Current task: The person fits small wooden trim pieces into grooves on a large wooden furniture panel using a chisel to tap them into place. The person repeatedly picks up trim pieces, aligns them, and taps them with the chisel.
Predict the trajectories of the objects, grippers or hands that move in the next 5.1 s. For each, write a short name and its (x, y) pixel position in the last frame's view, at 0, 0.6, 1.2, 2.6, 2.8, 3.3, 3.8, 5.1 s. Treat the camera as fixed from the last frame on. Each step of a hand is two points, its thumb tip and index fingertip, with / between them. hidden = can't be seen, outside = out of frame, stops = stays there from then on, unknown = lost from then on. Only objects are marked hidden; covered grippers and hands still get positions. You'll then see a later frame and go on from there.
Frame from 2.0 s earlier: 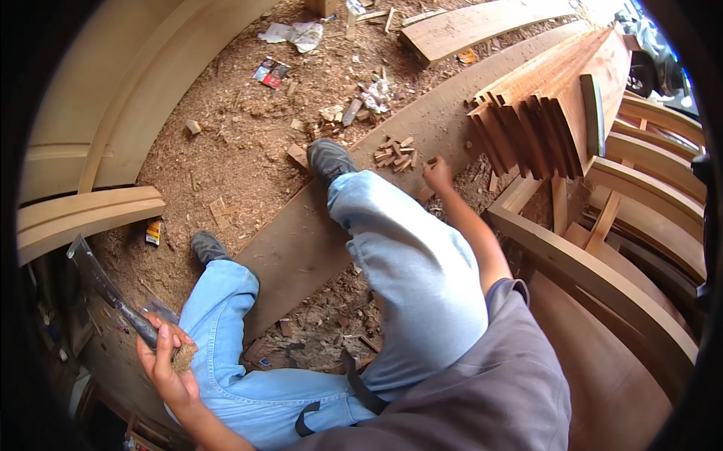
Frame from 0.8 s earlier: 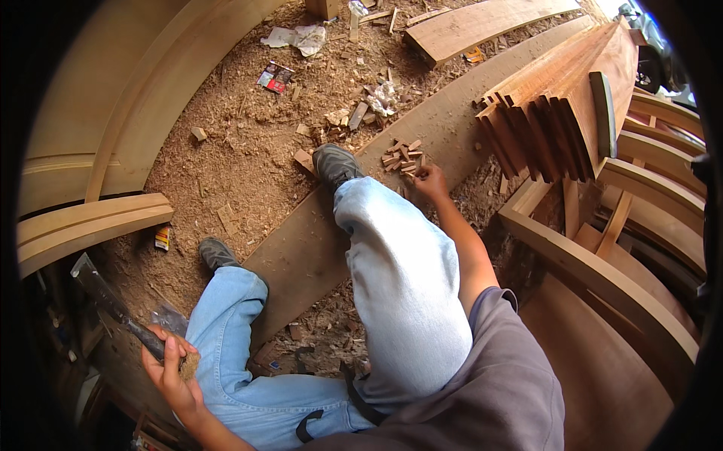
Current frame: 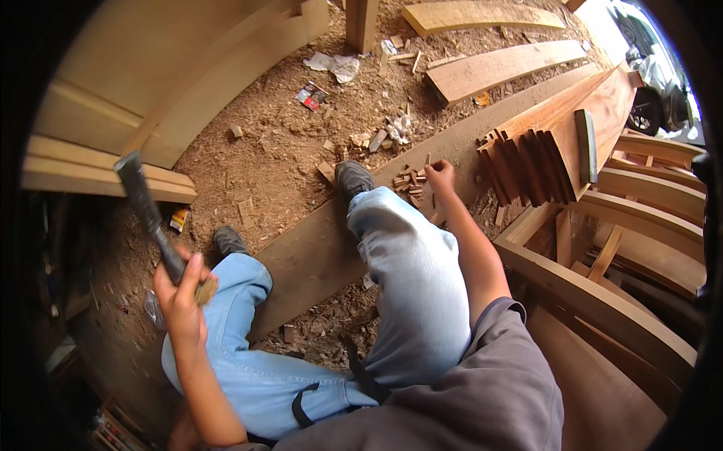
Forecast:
metal chisel with dark handle: (159, 235) (157, 203) (114, 208) (136, 195) (146, 189) (145, 174) (167, 127) (168, 239)
small wooden peg: (428, 161) (207, 88) (145, 181) hidden hidden hidden hidden (127, 206)
left hand: (194, 256)/(189, 255) (199, 215)/(193, 220) (151, 209)/(145, 208) (164, 208)/(152, 207) (168, 209)/(146, 210) (168, 207)/(133, 218) (178, 209)/(143, 202) (131, 218)/(125, 207)
right hand: (424, 166)/(428, 168) (217, 117)/(228, 108) (156, 192)/(160, 190) (143, 236)/(147, 206) (140, 225)/(150, 205) (128, 207)/(142, 195) (168, 113)/(161, 134) (169, 256)/(141, 214)

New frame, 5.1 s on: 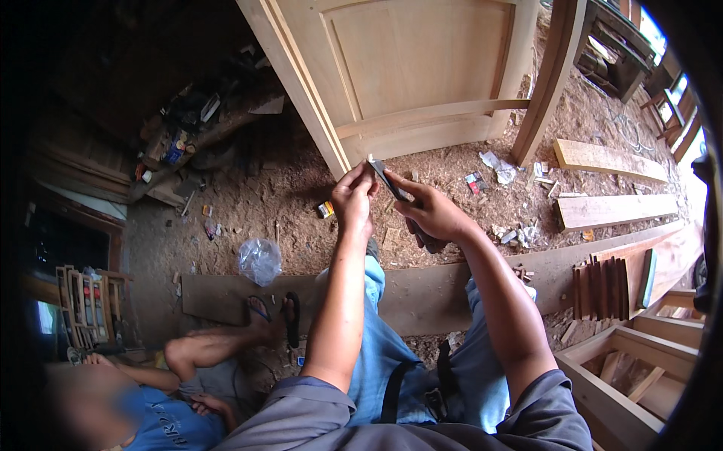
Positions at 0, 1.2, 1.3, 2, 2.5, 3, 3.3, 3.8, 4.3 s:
metal chisel with dark handle: (401, 200) (393, 200) (394, 199) (394, 202) (419, 172) (396, 201) (428, 166) (393, 203) (438, 170)
small wooden peg: (369, 161) (365, 160) (367, 159) (368, 163) (377, 170) (369, 163) (376, 173) (360, 170) (382, 175)
left hand: (367, 170)/(365, 160) (360, 164)/(365, 158) (363, 165)/(367, 159) (363, 174)/(366, 175) (376, 180)/(375, 176) (369, 170)/(366, 166) (376, 175)/(372, 168) (359, 170)/(362, 167) (372, 176)/(374, 172)
right hand: (396, 208)/(389, 173) (384, 203)/(382, 167) (386, 203)/(383, 167) (386, 211)/(386, 181) (412, 172)/(420, 144) (390, 209)/(387, 178) (422, 162)/(432, 143) (384, 205)/(379, 170) (425, 165)/(436, 149)

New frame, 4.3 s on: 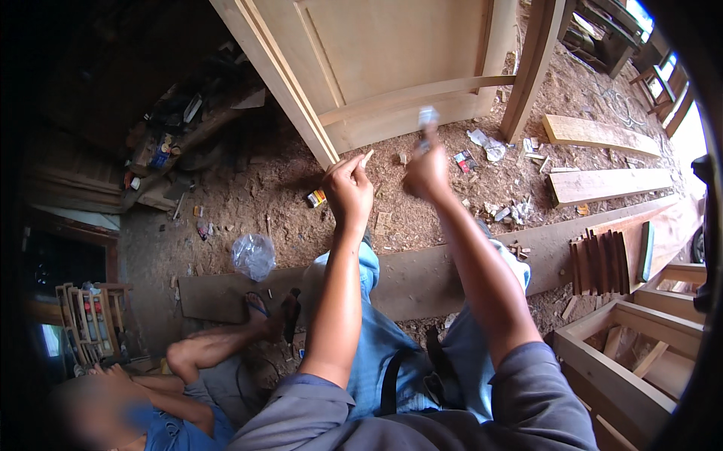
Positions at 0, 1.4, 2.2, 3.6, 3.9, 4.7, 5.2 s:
metal chisel with dark handle: (424, 149) (380, 182) (396, 165) (445, 143) (482, 131) (517, 261) (521, 301)
small wooden peg: (366, 158) (351, 147) (362, 150) hidden hidden hidden hidden
left hand: (357, 160)/(358, 155) (347, 153)/(350, 152) (360, 152)/(362, 152) (409, 156)/(404, 154) (412, 156)/(406, 158) (432, 215)/(421, 211) (435, 244)/(432, 225)
right hand: (410, 145)/(420, 128) (373, 189)/(367, 157) (397, 154)/(403, 130) (425, 145)/(427, 145) (447, 125)/(451, 119) (498, 234)/(503, 231) (509, 293)/(512, 296)

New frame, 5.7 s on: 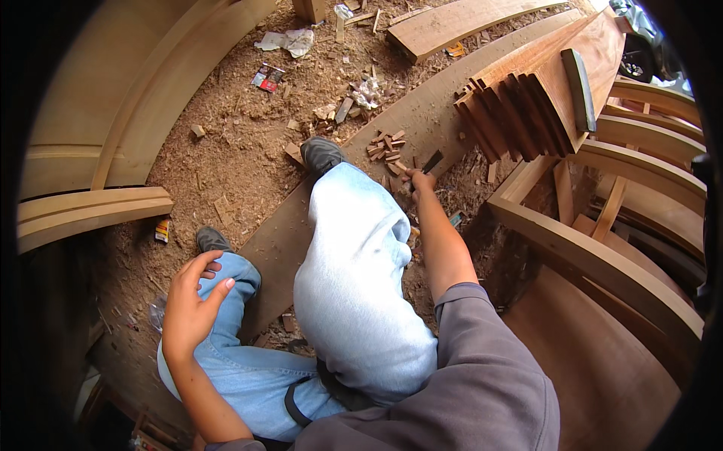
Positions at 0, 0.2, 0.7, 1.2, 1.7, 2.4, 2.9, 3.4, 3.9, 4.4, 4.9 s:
metal chisel with dark handle: (421, 175) (421, 176) (406, 164) (401, 172) (407, 168) (234, 45) (143, 173) (141, 179) (142, 183) (132, 216) (132, 247)
small wooden peg: hidden hidden hidden hidden hidden (165, 83) (125, 193) (126, 207) (116, 214) (96, 230) (89, 241)
left hand: (230, 285)/(219, 256) (231, 284)/(220, 256) (233, 282)/(221, 254) (235, 283)/(221, 254) (242, 266)/(226, 242) (176, 211)/(171, 196) (122, 207)/(136, 193) (121, 215)/(128, 206) (118, 222)/(114, 213) (94, 239)/(99, 231) (88, 248)/(91, 241)
right hand: (408, 169)/(411, 170) (409, 170)/(412, 171) (394, 168)/(401, 164) (398, 174)/(400, 170) (398, 175)/(401, 173) (163, 98)/(196, 70) (121, 204)/(132, 189) (122, 209)/(131, 191) (128, 206)/(137, 190) (125, 239)/(116, 179) (128, 258)/(105, 226)

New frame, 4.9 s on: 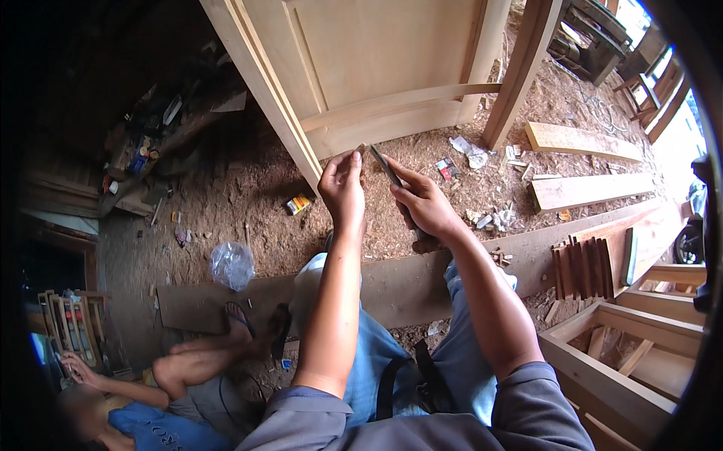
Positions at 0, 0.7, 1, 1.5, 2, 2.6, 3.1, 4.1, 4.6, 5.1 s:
metal chisel with dark handle: (399, 188) (441, 165) (405, 196) (453, 157) (400, 199) (425, 178) (445, 153) (395, 195) (450, 156) (404, 198)
small wooden peg: (358, 151) (364, 160) (359, 161) (374, 171) (362, 163) (361, 163) (370, 181) (356, 157) (378, 162) (362, 155)
left hand: (356, 153)/(356, 153) (361, 162)/(360, 163) (358, 165)/(354, 162) (368, 171)/(367, 169) (360, 170)/(357, 167) (359, 170)/(357, 167) (363, 179)/(361, 178) (353, 164)/(351, 159) (376, 168)/(374, 165) (358, 162)/(358, 156)
right hand: (392, 190)/(386, 159) (432, 163)/(437, 137) (398, 198)/(388, 168) (440, 153)/(451, 128) (392, 201)/(381, 174) (422, 174)/(420, 151) (430, 153)/(438, 135) (391, 198)/(383, 173) (441, 152)/(445, 132) (395, 201)/(386, 174)

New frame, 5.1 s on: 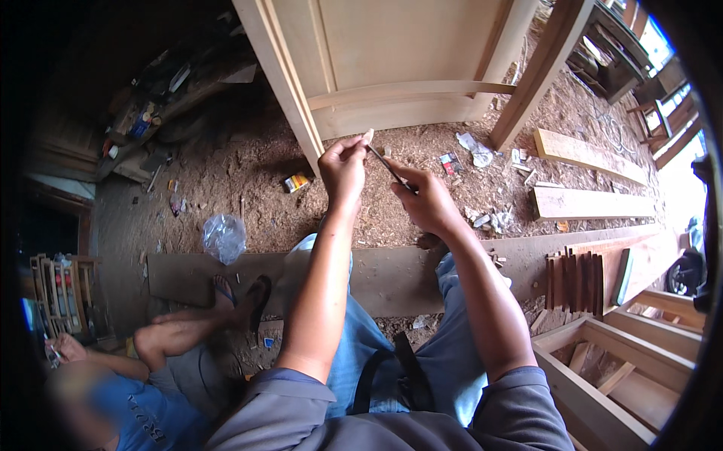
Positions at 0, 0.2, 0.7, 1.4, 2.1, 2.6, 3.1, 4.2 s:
metal chisel with dark handle: (404, 186) (403, 186) (409, 176) (411, 176) (443, 152) (423, 175) (398, 185) (428, 150)
small wooden peg: (367, 138) (364, 136) (367, 135) (357, 138) (375, 151) (389, 153) (362, 140) (368, 149)
left hand: (362, 145)/(363, 139) (359, 143)/(360, 139) (362, 141)/(362, 138) (353, 143)/(352, 140) (372, 153)/(371, 151) (381, 158)/(382, 155) (357, 145)/(355, 143) (365, 153)/(364, 149)
right hand: (395, 188)/(389, 160) (393, 188)/(387, 158) (399, 181)/(395, 152) (403, 175)/(396, 146) (438, 151)/(443, 128) (426, 158)/(433, 133) (390, 185)/(385, 156) (421, 152)/(426, 133)

